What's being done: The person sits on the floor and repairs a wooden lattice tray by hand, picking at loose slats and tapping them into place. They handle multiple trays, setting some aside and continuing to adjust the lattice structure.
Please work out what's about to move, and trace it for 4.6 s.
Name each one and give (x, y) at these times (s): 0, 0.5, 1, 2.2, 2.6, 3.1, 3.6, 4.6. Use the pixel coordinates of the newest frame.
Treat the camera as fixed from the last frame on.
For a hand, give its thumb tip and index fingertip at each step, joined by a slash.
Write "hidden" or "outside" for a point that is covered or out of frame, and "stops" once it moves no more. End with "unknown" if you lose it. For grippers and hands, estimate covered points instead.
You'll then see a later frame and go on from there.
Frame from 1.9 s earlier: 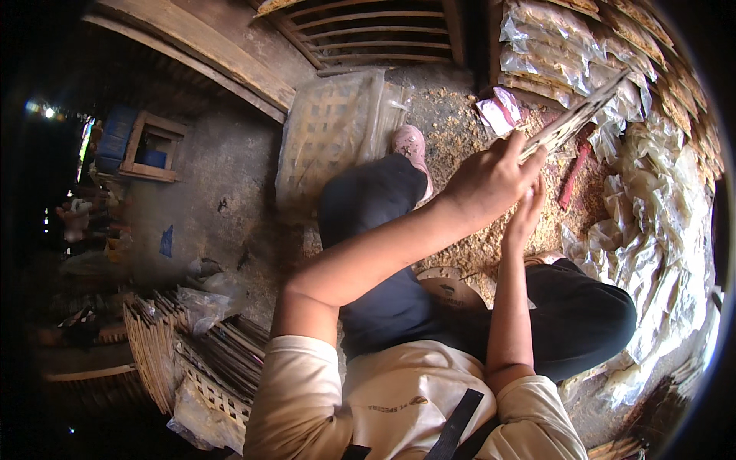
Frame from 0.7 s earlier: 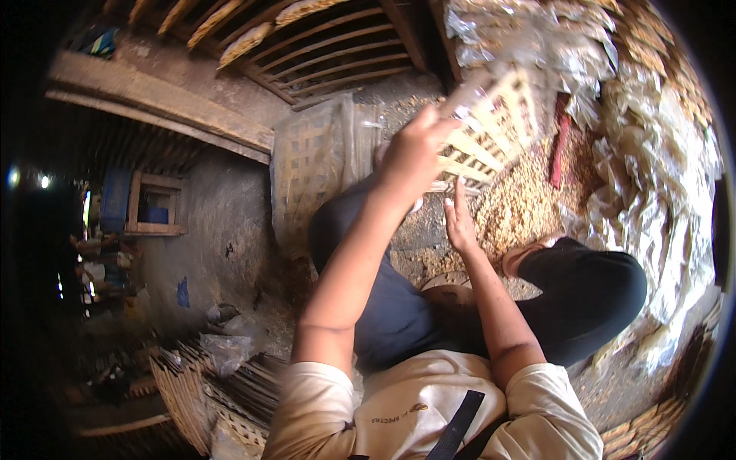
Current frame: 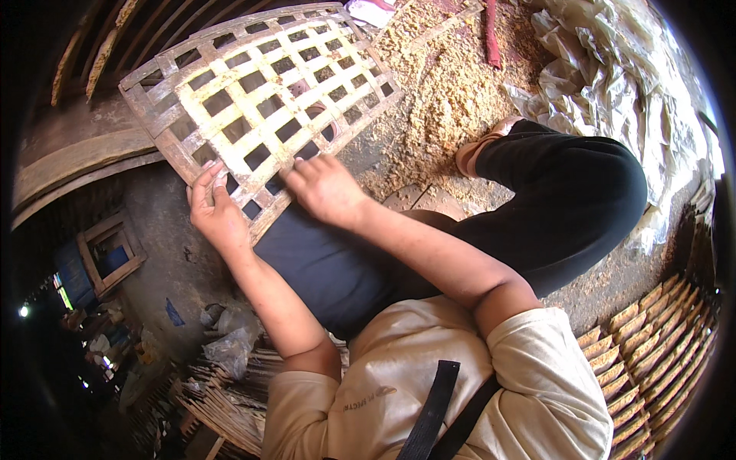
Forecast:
woven bamboo lattice tray: (270, 92) (269, 94) (262, 96) (268, 86) (273, 80) (278, 82) (287, 84) (281, 74)
left hand: (220, 181)/(220, 165) (217, 182)/(219, 171) (217, 185)/(219, 174) (224, 184)/(227, 174) (225, 184)/(231, 168) (228, 183)/(235, 166) (227, 185)/(233, 166) (216, 188)/(214, 179)
right hand: (301, 189)/(295, 175) (304, 199)/(286, 181) (327, 192)/(298, 176) (341, 151)/(339, 148) (334, 154)/(333, 152) (330, 154)/(328, 149) (372, 157)/(372, 130) (372, 130)/(387, 103)

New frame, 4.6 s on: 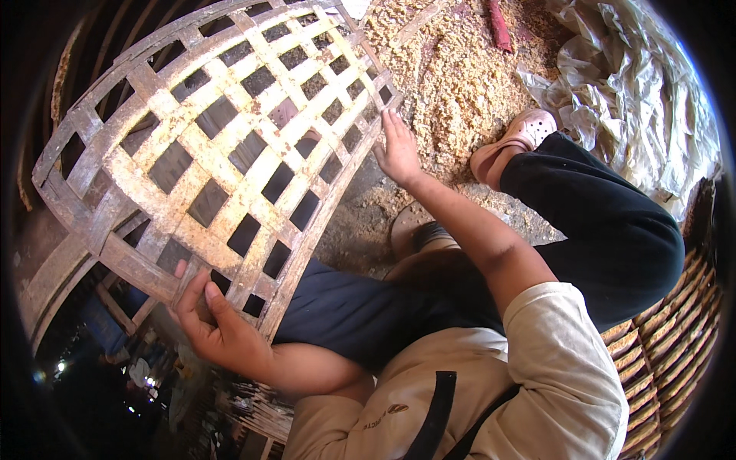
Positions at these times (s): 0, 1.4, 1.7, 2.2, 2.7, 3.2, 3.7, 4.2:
woven bamboo lattice tray: (241, 127) (216, 179) (204, 180) (212, 194) (235, 122) (238, 154) (213, 116) (261, 75)
left hand: (203, 285)/(199, 272) (182, 328)/(169, 267) (183, 342)/(165, 267) (183, 330)/(161, 261) (204, 301)/(146, 268) (368, 314)/(338, 282) (202, 322)/(201, 235) (206, 215)/(173, 175)
right hand: (373, 144)/(386, 110) (314, 266)/(284, 230) (304, 329)/(261, 304) (307, 328)/(259, 292) (308, 181)/(267, 161) (303, 193)/(262, 182) (357, 130)/(325, 95) (388, 90)/(376, 68)

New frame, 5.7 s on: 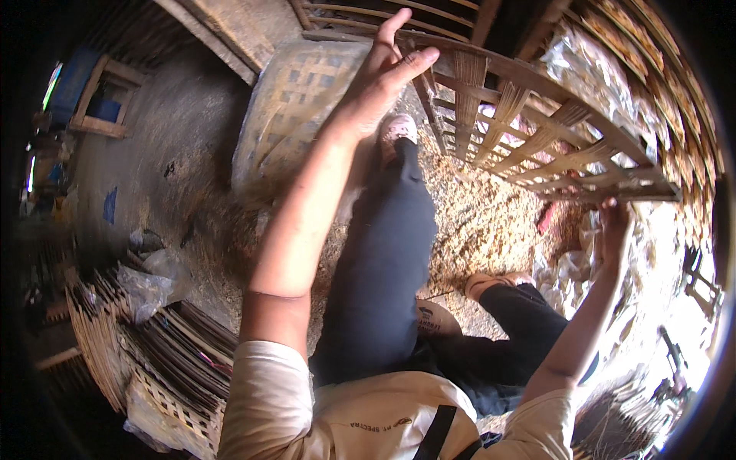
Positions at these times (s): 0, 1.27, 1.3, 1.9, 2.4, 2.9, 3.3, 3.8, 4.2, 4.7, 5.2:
woven bamboo lattice tray: (523, 132) (590, 201) (591, 200) (589, 201) (592, 199) (591, 193) (592, 197) (592, 194) (590, 189) (587, 183) (586, 182)
left hand: (439, 61)/(405, 20) (552, 189)/(556, 181) (553, 188)/(557, 181) (556, 191)/(559, 180) (559, 194)/(561, 182) (561, 192)/(560, 182) (563, 194)/(560, 183) (562, 193)/(559, 179) (560, 185)/(560, 172) (558, 179)/(557, 166) (556, 176)/(557, 164)
right hand: (608, 200)/(607, 196) (534, 208)/(555, 195) (531, 207)/(554, 194) (532, 214)/(571, 205) (520, 214)/(569, 210) (543, 211)/(557, 201) (532, 211)/(552, 204) (525, 210)/(535, 208) (518, 208)/(525, 205) (514, 209)/(520, 204) (508, 212)/(517, 204)

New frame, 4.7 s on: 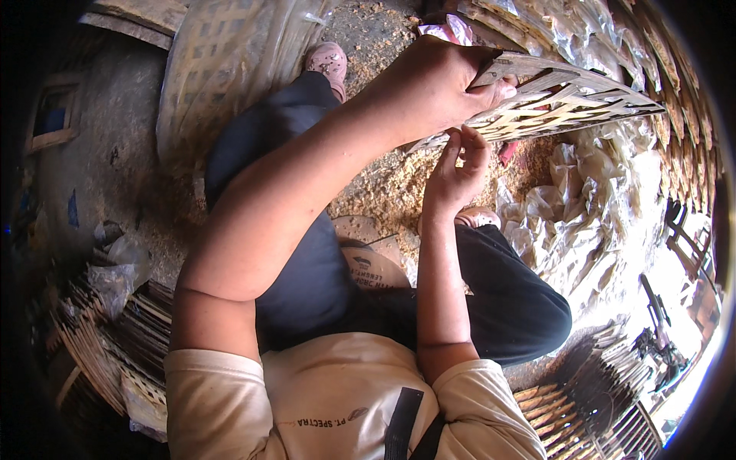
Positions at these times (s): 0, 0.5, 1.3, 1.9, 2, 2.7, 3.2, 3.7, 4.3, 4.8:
woven bamboo lattice tray: (550, 101) (548, 100) (540, 98) (543, 94) (540, 95) (536, 88) (530, 84) (527, 80) (521, 76) (523, 75)
left hand: (503, 93)/(502, 76) (500, 89)/(502, 74) (501, 90)/(500, 75) (502, 86)/(500, 72) (504, 87)/(493, 72) (500, 85)/(493, 68) (492, 84)/(490, 63) (490, 81)/(488, 61) (484, 72)/(481, 54) (477, 75)/(481, 58)
right hand: (454, 136)/(461, 130) (448, 140)/(458, 130) (449, 137)/(461, 129) (437, 144)/(444, 138) (437, 144)/(444, 138) (435, 145)/(441, 143) (438, 141)/(456, 131) (429, 144)/(450, 132) (440, 139)/(443, 133) (430, 136)/(436, 125)

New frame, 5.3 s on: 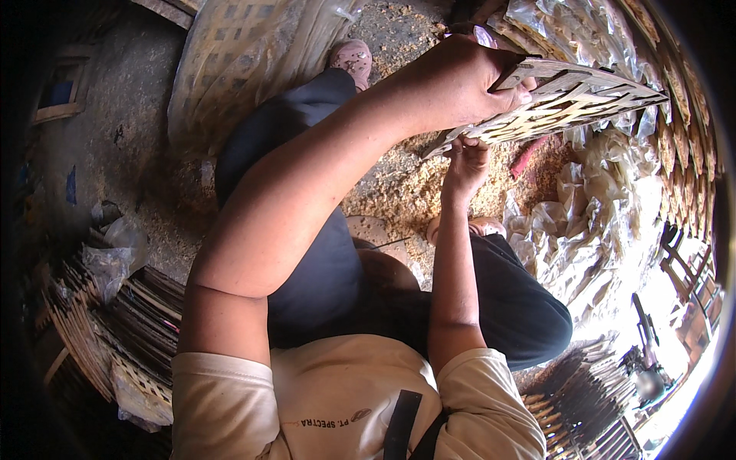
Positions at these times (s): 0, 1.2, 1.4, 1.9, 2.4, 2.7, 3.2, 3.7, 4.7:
woven bamboo lattice tray: (558, 101) (560, 105) (561, 107) (559, 107) (561, 106) (561, 108) (563, 109) (566, 114) (569, 110)
left hand: (518, 99)/(523, 83) (525, 101)/(528, 82) (531, 105)/(531, 85) (533, 108)/(534, 85) (528, 105)/(530, 85) (530, 106)/(533, 87) (530, 109)/(532, 89) (519, 112)/(524, 95) (511, 101)/(519, 91)
right hand: (453, 141)/(464, 139) (497, 154)/(502, 132) (487, 155)/(490, 144) (497, 159)/(497, 144) (475, 148)/(487, 134) (495, 149)/(487, 132) (479, 134)/(499, 127) (479, 129)/(497, 130) (477, 133)/(502, 125)

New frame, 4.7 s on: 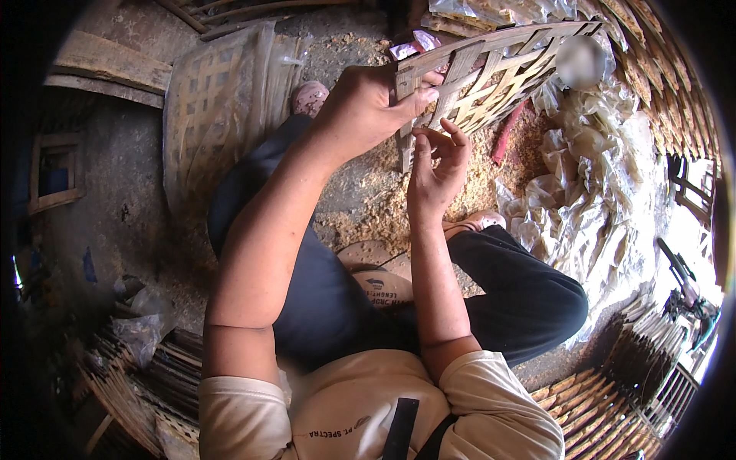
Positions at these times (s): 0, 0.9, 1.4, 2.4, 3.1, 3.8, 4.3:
woven bamboo lattice tray: (489, 80) (490, 84) (489, 81) (469, 76) (469, 76) (473, 79) (475, 74)
left hand: (428, 97)/(435, 84) (433, 98)/(437, 85) (430, 96)/(434, 84) (390, 73)/(395, 59) (393, 70)/(398, 54) (403, 65)/(408, 55) (403, 68)/(408, 54)
right hand: (422, 137)/(443, 121) (426, 134)/(468, 113) (424, 137)/(463, 113) (402, 176)/(422, 159) (408, 165)/(432, 147) (414, 160)/(433, 148) (413, 154)/(436, 136)

